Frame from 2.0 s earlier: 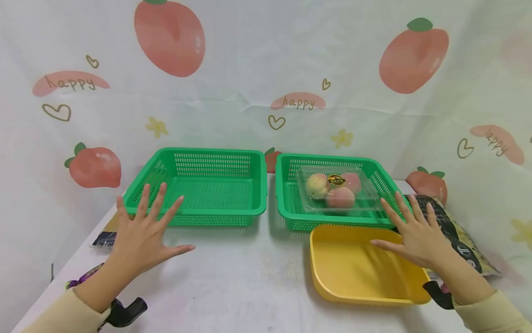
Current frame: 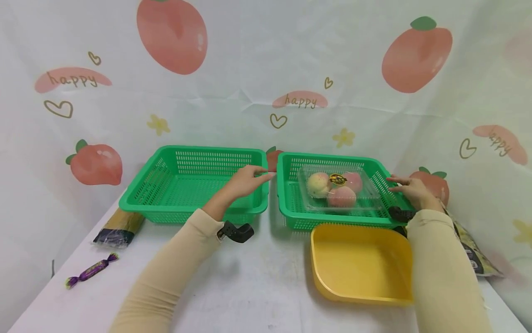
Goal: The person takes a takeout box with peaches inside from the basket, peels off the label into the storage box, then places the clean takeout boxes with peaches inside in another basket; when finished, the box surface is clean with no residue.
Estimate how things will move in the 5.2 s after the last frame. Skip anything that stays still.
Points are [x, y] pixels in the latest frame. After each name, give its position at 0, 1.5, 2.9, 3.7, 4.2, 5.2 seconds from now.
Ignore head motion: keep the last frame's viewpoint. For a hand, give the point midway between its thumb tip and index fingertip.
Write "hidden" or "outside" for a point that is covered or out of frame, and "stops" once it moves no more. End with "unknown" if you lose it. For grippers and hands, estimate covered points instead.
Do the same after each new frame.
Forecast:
clear plastic takeout box of peaches: [338, 189] [338, 189] [338, 188] [339, 186] [341, 185] [322, 168]
black and gold label sticker: [338, 179] [337, 179] [338, 179] [336, 176] [338, 175] [316, 154]
left hand: [270, 172] [307, 178] [307, 178] [306, 175] [306, 173] [271, 162]

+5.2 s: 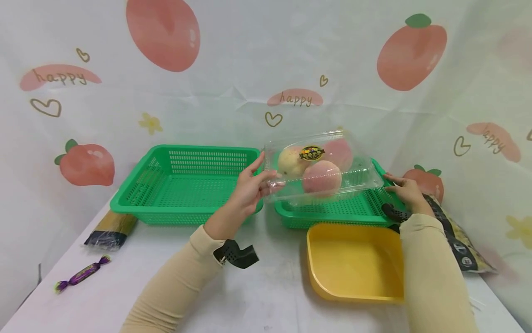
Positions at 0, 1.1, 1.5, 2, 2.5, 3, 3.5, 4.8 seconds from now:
clear plastic takeout box of peaches: [318, 167] [267, 251] [258, 266] [254, 268] [252, 265] stops
black and gold label sticker: [312, 153] [262, 231] [254, 248] stops
left hand: [267, 161] [206, 236] [198, 253] [198, 256] [200, 256] [204, 249] [223, 241] unknown
right hand: [383, 180] [384, 181] [384, 181] [384, 181] [382, 176] [358, 165] [309, 166] [248, 243]

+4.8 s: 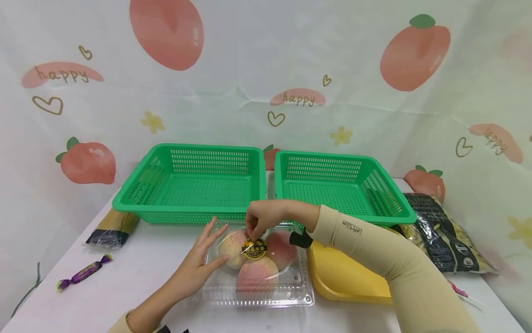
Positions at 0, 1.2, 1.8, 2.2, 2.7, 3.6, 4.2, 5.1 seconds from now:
black and gold label sticker: [255, 248] [255, 247] [265, 234] [295, 229] [326, 233] [349, 249] [352, 258] [353, 263]
right hand: [251, 242] [258, 242] [270, 231] [299, 229] [330, 234] [347, 244] [350, 251] [351, 255]

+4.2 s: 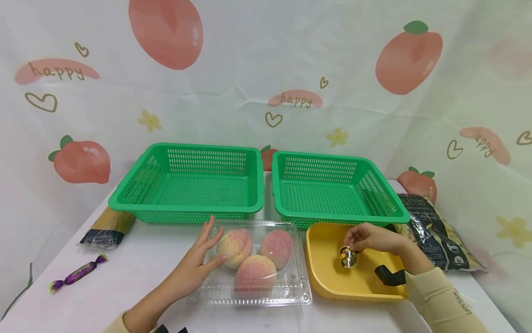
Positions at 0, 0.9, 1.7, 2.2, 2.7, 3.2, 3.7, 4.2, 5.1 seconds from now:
right hand: [347, 250] [347, 254] [351, 231] [318, 197] [285, 162] [254, 146] [247, 142] [245, 156] [251, 163]

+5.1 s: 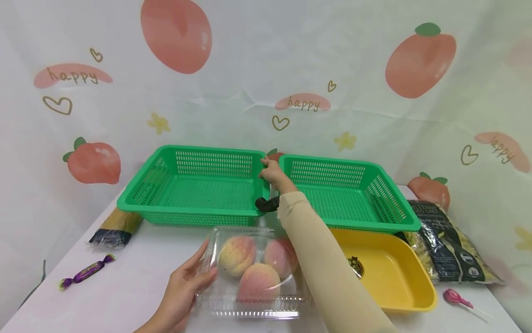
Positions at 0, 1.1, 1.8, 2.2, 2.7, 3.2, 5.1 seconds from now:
clear plastic takeout box of peaches: [256, 271] [208, 277] [186, 223] [188, 186] [197, 159] [204, 166] [221, 181]
left hand: [210, 256] [134, 288] [112, 228] [122, 179] [146, 138] [166, 143] [184, 167]

